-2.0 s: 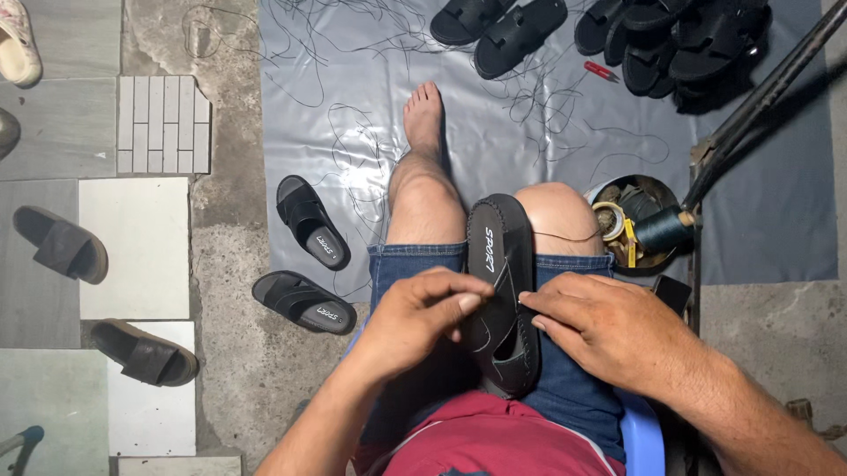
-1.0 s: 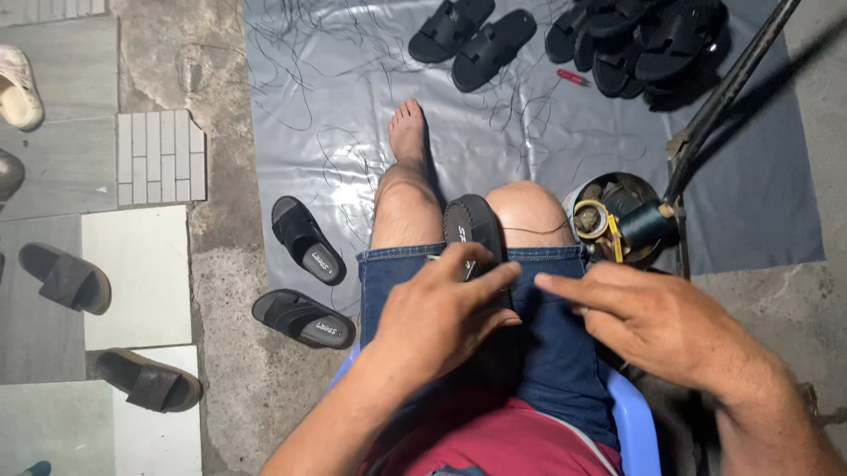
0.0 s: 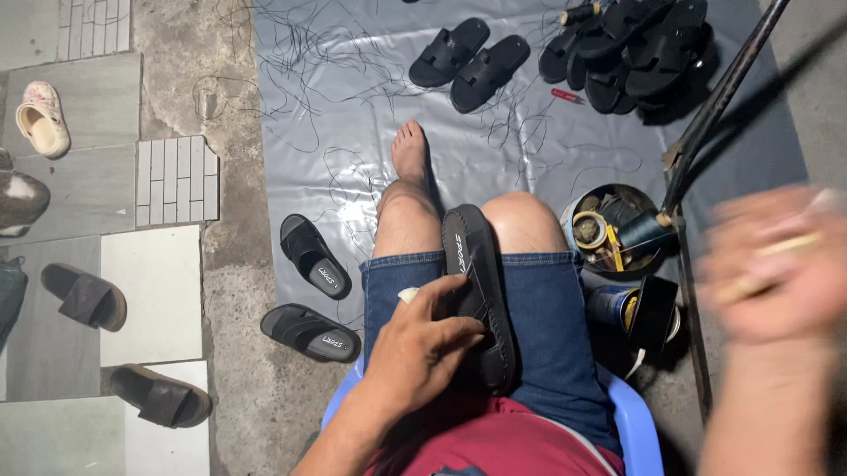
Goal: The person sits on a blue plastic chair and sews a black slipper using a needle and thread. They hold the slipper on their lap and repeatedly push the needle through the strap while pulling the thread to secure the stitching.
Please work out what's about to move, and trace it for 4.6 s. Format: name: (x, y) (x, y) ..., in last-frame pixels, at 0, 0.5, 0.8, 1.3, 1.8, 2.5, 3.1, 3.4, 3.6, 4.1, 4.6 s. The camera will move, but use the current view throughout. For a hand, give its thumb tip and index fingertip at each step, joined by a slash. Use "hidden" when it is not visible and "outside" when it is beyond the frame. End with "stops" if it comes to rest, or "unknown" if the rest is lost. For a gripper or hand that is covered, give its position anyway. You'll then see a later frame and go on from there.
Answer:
brass-handled sewing awl: (765, 267) (543, 315) (546, 286) (548, 294) (549, 278) (487, 292) (489, 292) (490, 293) (490, 296) hidden hidden
black sewing thread: (510, 297) (512, 309) (508, 285) (502, 284) (512, 266) hidden hidden hidden hidden hidden hidden
left hand: (473, 340)/(480, 330) (421, 315)/(436, 306) (328, 291)/(349, 297) (464, 293)/(468, 278) (324, 267)/(320, 284) (464, 314)/(455, 308) (478, 324)/(477, 317) (432, 322)/(437, 313) (416, 327)/(416, 329) (453, 302)/(452, 274) (457, 318)/(456, 264)
right hand: (625, 296)/(641, 277) (520, 312)/(516, 301) (513, 289)/(508, 280) (511, 286)/(506, 284) (548, 295)/(521, 269) (519, 302)/(496, 298) (490, 307)/(501, 300) (501, 307)/(489, 292) (501, 307)/(488, 293) (499, 306)/(490, 295) (516, 310)/(497, 299)

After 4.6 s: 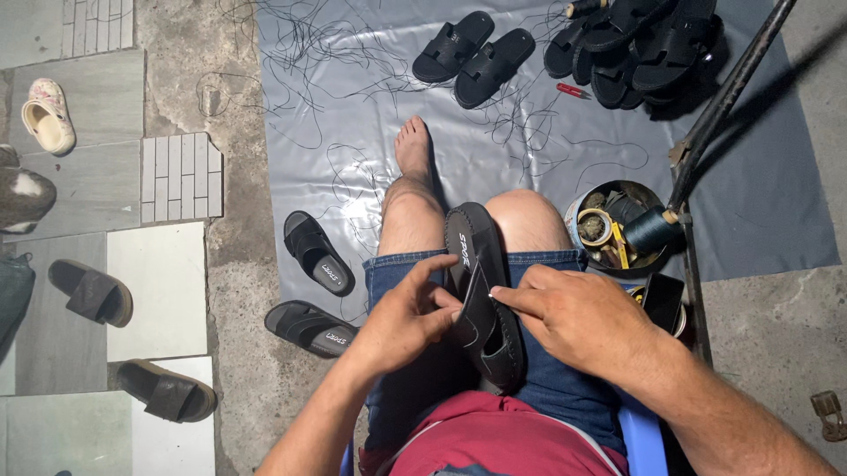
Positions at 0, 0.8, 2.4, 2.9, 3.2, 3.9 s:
brass-handled sewing awl: hidden hidden hidden (528, 275) (540, 282) (558, 304)
black sewing thread: hidden hidden (502, 297) (490, 272) (497, 276) (506, 290)
left hand: (458, 315)/(457, 261) (445, 315)/(485, 279) (465, 322)/(472, 291) (407, 279)/(427, 286) (429, 276)/(446, 253) (341, 281)/(363, 274)
right hand: (517, 308)/(499, 297) (524, 313)/(500, 296) (823, 166)/(819, 152) (493, 275)/(488, 269) (507, 279)/(497, 277) (532, 323)/(513, 295)

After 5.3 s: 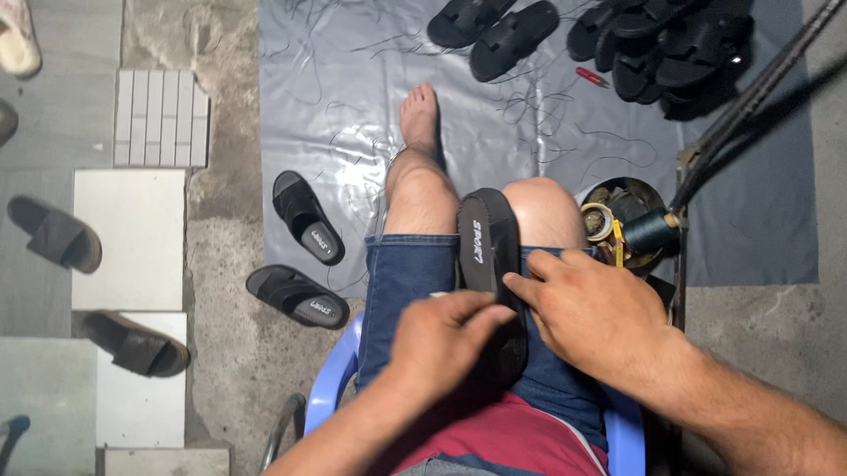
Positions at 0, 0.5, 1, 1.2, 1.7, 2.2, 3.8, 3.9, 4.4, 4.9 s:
black SPORT slipper: (492, 284) (484, 282) (474, 278) (477, 278) (485, 281) (491, 285) (468, 277) (462, 273) (462, 268) (476, 269)
brass-handled sewing awl: hidden (502, 291) (485, 288) (487, 286) hidden hidden hidden (631, 283) (527, 260) (538, 268)
left hand: (506, 316)/(496, 301) (497, 324)/(497, 304) (481, 320)/(486, 306) (488, 317)/(487, 301) (432, 292)/(433, 296) (460, 298)/(507, 251) (429, 284)/(447, 254) (412, 275)/(435, 246) (363, 216)/(392, 222) (448, 263)/(467, 252)
right hand: (529, 312)/(507, 279) (544, 295)/(507, 284) (516, 293)/(492, 280) (511, 296)/(500, 280) (517, 294)/(501, 280) (530, 302)/(506, 281) outside (583, 264)/(600, 226) (499, 256)/(497, 252) (509, 257)/(501, 249)

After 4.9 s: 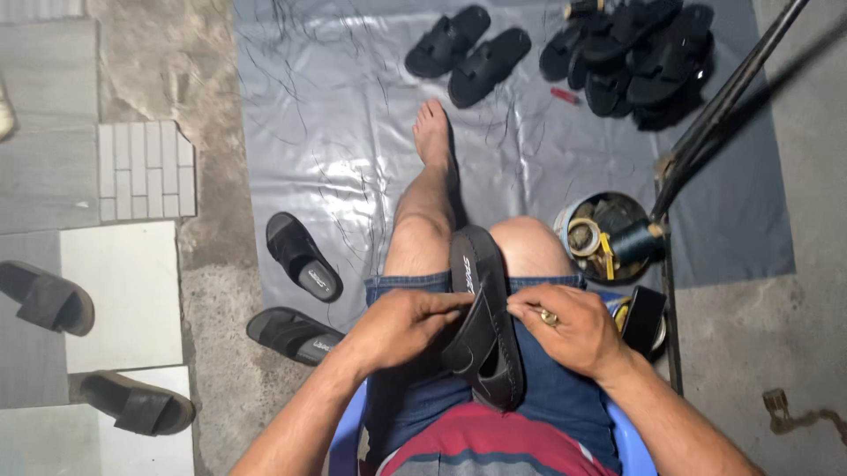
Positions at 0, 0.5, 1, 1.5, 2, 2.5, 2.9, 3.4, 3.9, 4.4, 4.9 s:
black SPORT slipper: (484, 317) (488, 333) (492, 330) (495, 319) (501, 321) (504, 321) (511, 323) (518, 327) stops
brass-handled sewing awl: (544, 315) (504, 327) (500, 323) hidden hidden hidden hidden (594, 312) (538, 327) (839, 275) hidden
black sewing thread: hidden hidden hidden hidden hidden hidden hidden (542, 287) (510, 314) (509, 314) (530, 314)
left hand: (457, 315)/(473, 300) (461, 340)/(464, 290) (476, 341)/(472, 333) (506, 339)/(509, 329) (448, 348)/(449, 351) (477, 326)/(479, 299) (474, 323)/(514, 296) (525, 323)/(523, 313) (520, 351)/(517, 333) (496, 343)/(501, 325) (529, 371)/(519, 318)
right hand: (515, 305)/(507, 298) (534, 334)/(510, 323) (535, 331)/(507, 322) (517, 331)/(522, 323) (521, 329)/(505, 313) (522, 333)/(508, 313) (602, 309)/(565, 281) (560, 329)/(548, 271) (531, 335)/(537, 328) outside (552, 317)/(539, 274)

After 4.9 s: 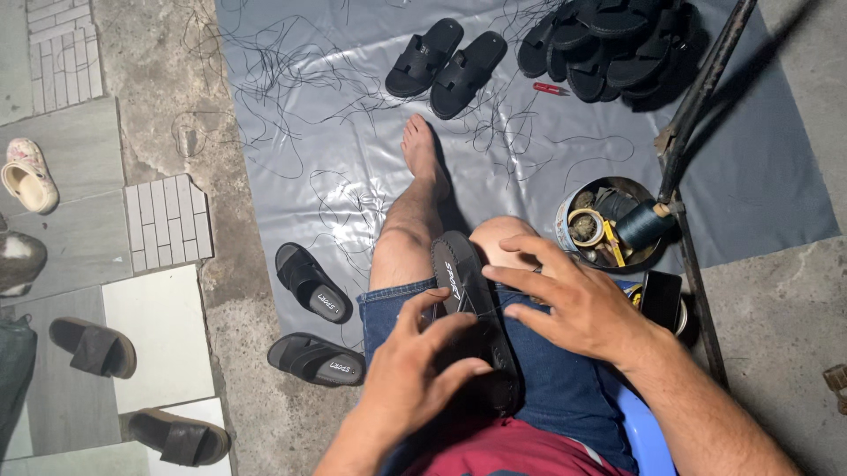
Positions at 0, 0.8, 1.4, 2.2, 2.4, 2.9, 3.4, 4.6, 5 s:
black SPORT slipper: (478, 323) (475, 332) (470, 321) (468, 323) (468, 320) (469, 319) (471, 319) (458, 314) (460, 316)
brass-handled sewing awl: hidden hidden (512, 300) (540, 301) (492, 309) (474, 307) hidden hidden hidden
left hand: (485, 367)/(473, 316) (433, 370)/(455, 333) (351, 308)/(371, 301) (317, 312)/(319, 323) (413, 320)/(409, 287) (458, 325)/(454, 321) (463, 331)/(460, 327) (452, 342)/(455, 324) (417, 337)/(423, 334)

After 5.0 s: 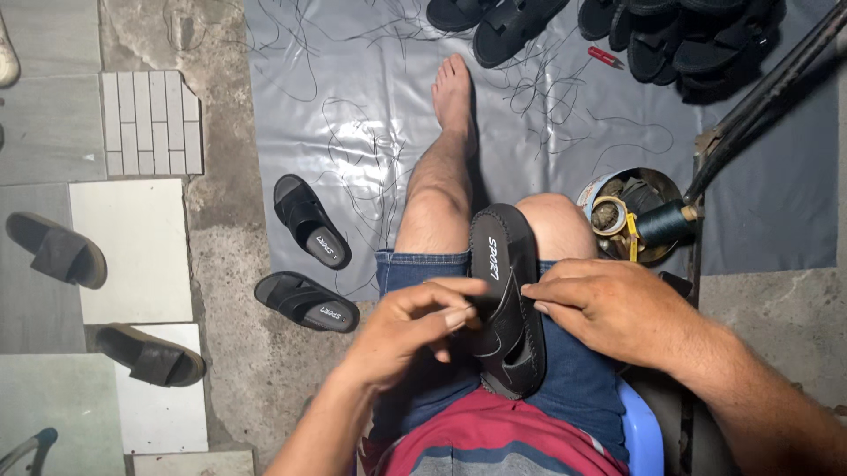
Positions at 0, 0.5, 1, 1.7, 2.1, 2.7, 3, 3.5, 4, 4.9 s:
black SPORT slipper: (507, 299) (510, 298) (510, 301) (509, 303) (511, 309) (517, 312) (519, 314) (521, 309) (527, 319) (516, 310)
brass-handled sewing awl: hidden hidden hidden hidden hidden (625, 332) (586, 299) (552, 313) (845, 264) (608, 301)
black sewing thread: hidden hidden hidden hidden (550, 275) (557, 286) (535, 297) (525, 297) (521, 299) (543, 294)
left hand: (464, 317)/(470, 315) (487, 296)/(485, 271) (478, 311)/(483, 272) (489, 315)/(488, 285) (475, 308)/(528, 280) (537, 316)/(540, 301) (530, 312)/(527, 308) (528, 346)/(528, 332) (490, 335)/(500, 299) (495, 316)/(499, 284)
right hand: (539, 303)/(521, 291) (541, 310)/(530, 295) (544, 311)/(528, 297) (542, 316)/(525, 300) (613, 312)/(566, 278) (591, 341)/(569, 284) (545, 306)/(536, 306) (548, 323)/(550, 311) outside (559, 300)/(549, 296)

